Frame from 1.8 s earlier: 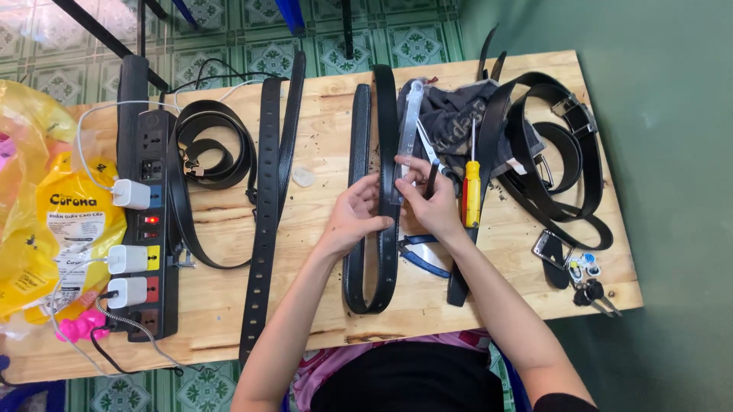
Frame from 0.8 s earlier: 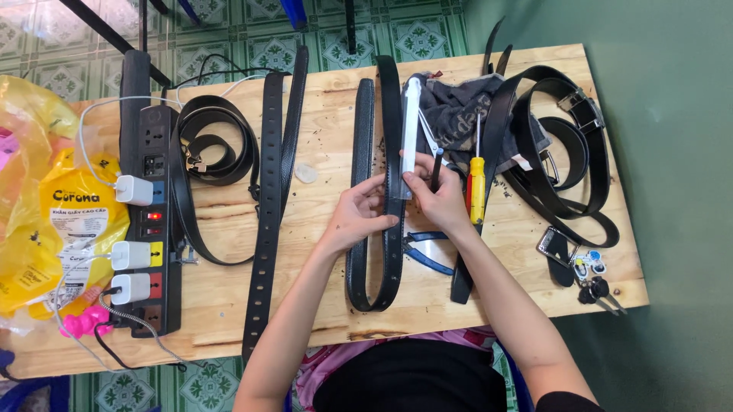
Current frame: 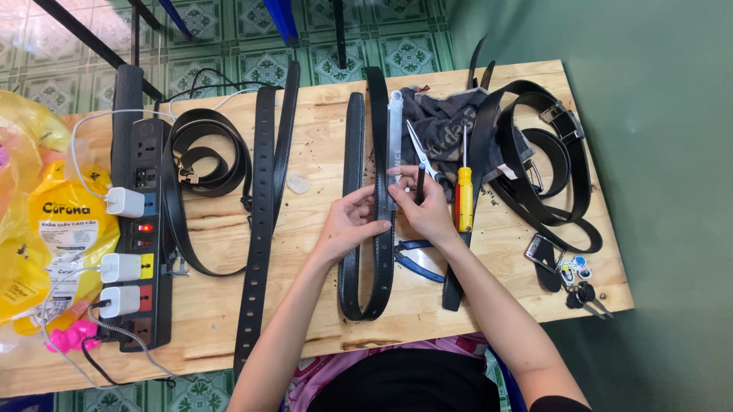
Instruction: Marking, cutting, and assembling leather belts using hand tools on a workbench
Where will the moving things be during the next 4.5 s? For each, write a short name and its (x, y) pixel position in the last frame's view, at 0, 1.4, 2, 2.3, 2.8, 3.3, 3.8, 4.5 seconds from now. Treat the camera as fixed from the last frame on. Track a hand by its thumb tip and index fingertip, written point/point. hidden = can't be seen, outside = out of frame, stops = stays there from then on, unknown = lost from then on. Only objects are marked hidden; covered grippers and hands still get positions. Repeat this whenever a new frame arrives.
black leather belt with punched holes: (383, 197) (378, 191) (379, 191) (378, 192) (379, 192) (369, 195) stops
metal ruler in clear sleeve: (394, 145) (388, 152) (391, 152) (388, 152) (390, 151) (378, 153) stops
black pen: (420, 187) (424, 190) (419, 195) (417, 195) (416, 197) (424, 171) (415, 168) (443, 177)
black pen cap: hidden hidden hidden hidden hidden (419, 205) (410, 203) (393, 212)
left hand: (391, 228)/(387, 187) (393, 206)/(389, 179) (390, 209)/(388, 183) (390, 209)/(388, 183) (389, 210)/(387, 186) (381, 203)/(376, 176) stops
right hand: (393, 186)/(392, 171) (394, 192)/(402, 174) (390, 194)/(387, 188) (390, 192)/(386, 187) (393, 189)/(387, 188) (421, 174)/(404, 166) (413, 174)/(401, 163) (440, 172)/(427, 177)

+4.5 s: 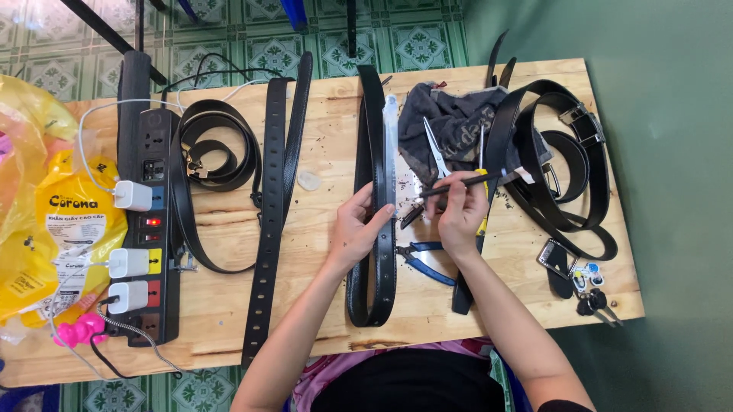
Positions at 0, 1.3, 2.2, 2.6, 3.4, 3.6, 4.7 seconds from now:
black pen: (462, 183) (441, 208) (431, 213) (430, 213) (427, 215) (425, 213) (440, 203)
right hand: (459, 178)/(444, 182) (413, 197)/(417, 198) (400, 200)/(403, 201) (400, 199)/(403, 199) (398, 200)/(401, 203) (397, 198)/(399, 202) (416, 189)/(416, 189)

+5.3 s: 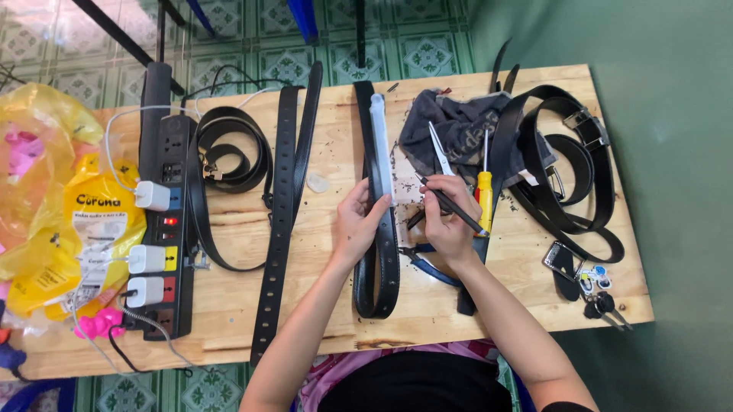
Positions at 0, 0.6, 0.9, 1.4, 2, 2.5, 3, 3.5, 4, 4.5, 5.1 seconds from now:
black leather belt with punched holes: (377, 195) (375, 201) (376, 208) (384, 210) (386, 208) (384, 204) (381, 203) (393, 196) (384, 194) (382, 192) (375, 192)
black pen: (454, 207) (463, 188) (453, 187) (453, 186) (435, 197) (422, 209) (431, 202) (300, 190) (303, 195) stops
black pen cap: (415, 219) (415, 219) (414, 222) (418, 216) (406, 217) (402, 217) (411, 205) (302, 168) stops
left hand: (389, 195)/(384, 177) (393, 207)/(376, 185) (392, 225)/(369, 193) (397, 228)/(383, 201) (401, 227)/(387, 199) (396, 226)/(385, 196) (398, 225)/(382, 193) (412, 223)/(389, 185) (398, 207)/(384, 177) (399, 200)/(384, 173) (391, 192)/(376, 170)
right hand: (428, 184)/(426, 183) (446, 196)/(458, 177) (438, 193)/(470, 163) (436, 196)/(464, 169) (418, 206)/(435, 192) (419, 201)/(406, 203) (419, 194)/(407, 199) (298, 216)/(295, 212) (412, 174)/(403, 170) (437, 178)/(442, 172) (443, 179)/(438, 159)

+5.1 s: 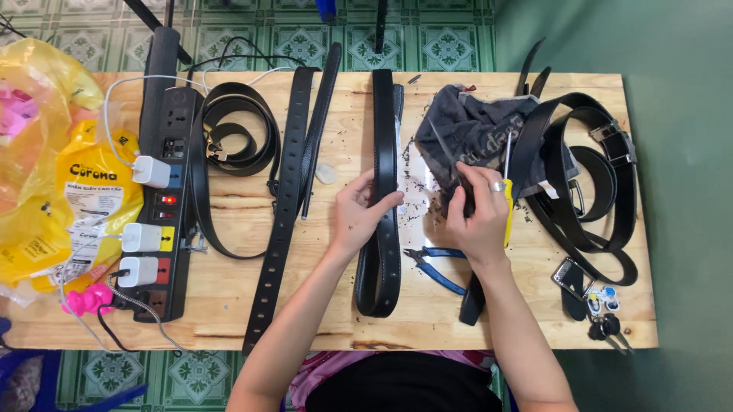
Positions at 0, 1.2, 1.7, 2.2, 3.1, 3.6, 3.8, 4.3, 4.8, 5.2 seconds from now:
black-handled steel scissors: (456, 172) (432, 179) (438, 194) (416, 203) (419, 204) (415, 191) (405, 190) (418, 178) (424, 177) (414, 189)
left hand: (404, 194)/(389, 168) (399, 205)/(378, 166) (388, 187)/(383, 167) (382, 181)/(383, 177) (380, 181)/(384, 174) (377, 180)/(382, 168) (377, 186)/(385, 180) stops
right hand: (462, 186)/(459, 165) (441, 187)/(445, 165) (446, 198)/(440, 184) (424, 206)/(418, 201) (425, 210)/(416, 201) (426, 208)/(413, 189) (421, 214)/(407, 198) (421, 193)/(411, 179) (428, 186)/(417, 183) (430, 200)/(414, 197)

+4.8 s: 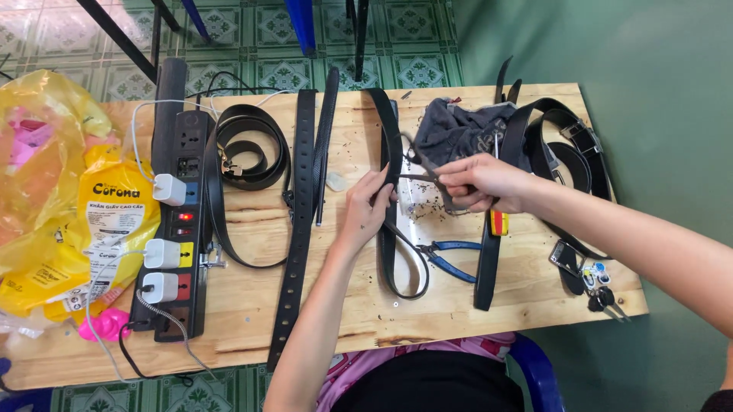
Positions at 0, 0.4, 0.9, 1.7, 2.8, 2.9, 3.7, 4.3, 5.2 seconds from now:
black-handled steel scissors: (431, 174) (423, 185) (427, 183) (415, 190) (426, 186) (418, 176) (421, 177) (422, 175) (431, 180)
right hand: (441, 178)/(429, 176) (443, 190)/(428, 189) (450, 185)/(432, 184) (441, 195)/(422, 190) (441, 188)/(431, 186) (434, 186)/(423, 177) (437, 186)/(424, 180) (434, 180)/(419, 175) (461, 181)/(435, 182)

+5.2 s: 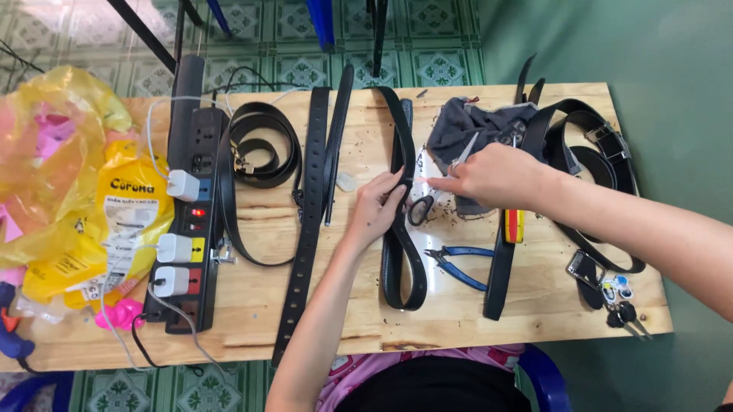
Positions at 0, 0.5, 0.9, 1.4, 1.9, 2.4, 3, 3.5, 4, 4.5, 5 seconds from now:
black-handled steel scissors: (442, 183) (423, 172) (437, 179) (419, 185) (430, 174) (436, 180) (438, 181) (427, 188) (414, 180) (415, 172) (438, 198)
left hand: (403, 185)/(407, 164) (400, 178)/(405, 158) (400, 184)/(404, 164) (400, 183)/(407, 166) (398, 180)/(404, 165) (393, 181)/(400, 167) (397, 184)/(403, 168) (393, 179)/(400, 167) (391, 179)/(404, 179) (389, 169)/(400, 167) (414, 191)/(416, 188)
right hand: (473, 185)/(447, 185) (433, 184)/(422, 174) (454, 182)/(434, 180) (443, 193)/(425, 185) (446, 184)/(427, 179) (459, 182)/(423, 183) (459, 181)/(431, 181) (440, 191)/(425, 187) (436, 195)/(420, 184) (456, 178)/(441, 172) (468, 194)/(466, 193)

